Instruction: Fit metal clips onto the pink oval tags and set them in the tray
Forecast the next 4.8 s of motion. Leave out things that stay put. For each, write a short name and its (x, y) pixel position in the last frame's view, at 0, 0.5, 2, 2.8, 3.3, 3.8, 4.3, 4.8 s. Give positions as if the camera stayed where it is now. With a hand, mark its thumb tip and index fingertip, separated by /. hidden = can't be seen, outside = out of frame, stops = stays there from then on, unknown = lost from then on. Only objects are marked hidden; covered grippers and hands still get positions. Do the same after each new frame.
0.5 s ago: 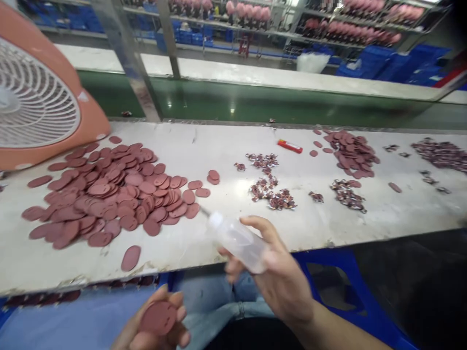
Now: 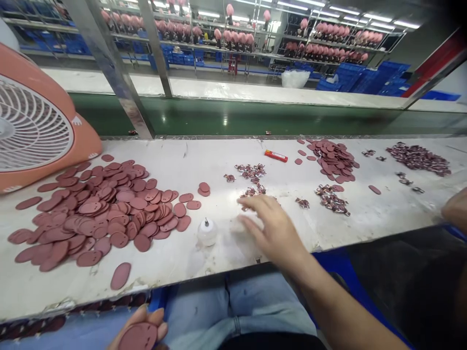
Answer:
pink oval tag: hidden (173, 331) outside outside outside (179, 349) (186, 333) (177, 343)
small dark metal clip: hidden (254, 210) (210, 349) outside outside outside (194, 334) (180, 349)
right hand: (238, 218)/(235, 204) (252, 211)/(248, 213) outside outside unknown

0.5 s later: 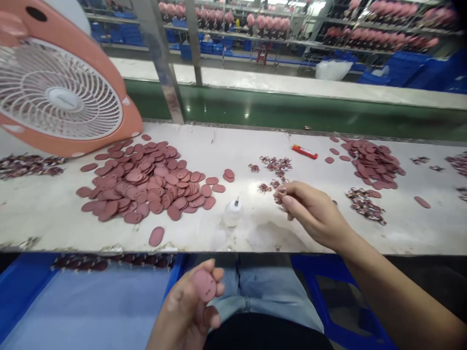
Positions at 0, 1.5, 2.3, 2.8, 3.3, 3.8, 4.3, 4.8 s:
pink oval tag: (204, 285) (226, 305) (223, 321) (213, 318) (211, 298) (213, 290) (206, 295) (195, 267)
small dark metal clip: (281, 197) (237, 305) outside (231, 326) (225, 306) (220, 292) (210, 300) (189, 284)
left hand: (201, 275)/(207, 264) (223, 293)/(234, 319) (230, 327)/(239, 305) (223, 325)/(229, 306) (212, 302)/(225, 289) (208, 278)/(223, 287) (197, 282)/(224, 290) (181, 301)/(183, 293)
right hand: (280, 198)/(274, 200) (243, 308)/(229, 312) outside/(223, 338) unknown

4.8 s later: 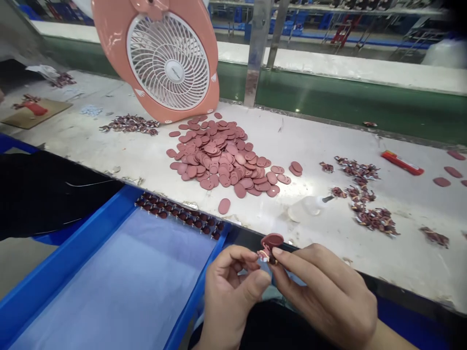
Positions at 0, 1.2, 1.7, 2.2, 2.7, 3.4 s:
clear glue bottle with needle tip: (305, 209) (305, 209) (305, 209) (305, 209) (305, 244) (364, 277)
pink oval tag: (224, 206) (224, 206) (224, 206) (224, 206) (266, 250) (289, 257)
left hand: (262, 267)/(254, 260) (167, 222)/(162, 220) (168, 221)/(162, 219) (215, 231)/(202, 212) (255, 243)/(258, 251) (275, 257)/(276, 243)

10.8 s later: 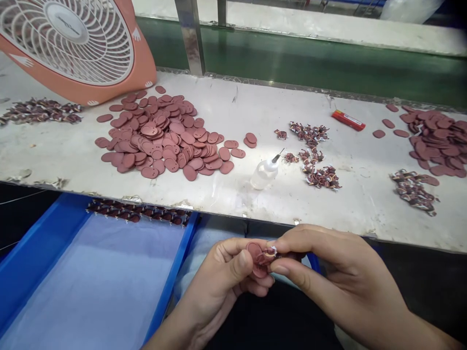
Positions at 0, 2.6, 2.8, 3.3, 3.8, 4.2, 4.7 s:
pink oval tag: (256, 259) (243, 251) (243, 251) (241, 253) (228, 256) (217, 252) (214, 250)
small dark metal clip: (267, 256) hidden (248, 259) (246, 263) (232, 255) (218, 251) (216, 250)
left hand: (255, 248)/(267, 274) (242, 251)/(257, 243) (242, 250)/(259, 244) (239, 249)/(256, 244) (221, 244)/(240, 245) (203, 240)/(223, 254) (195, 233)/(232, 242)

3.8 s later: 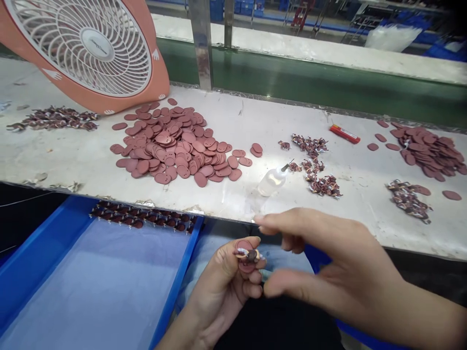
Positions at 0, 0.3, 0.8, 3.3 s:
pink oval tag: (245, 257) (234, 254) (231, 252) hidden
small dark metal clip: (249, 256) (236, 251) (234, 251) hidden
left hand: (239, 245)/(255, 247) (220, 242)/(239, 256) (213, 235)/(247, 245) (195, 215)/(176, 192)
right hand: (264, 282)/(256, 237) (250, 257)/(237, 244) (237, 256)/(224, 249) (272, 204)/(293, 176)

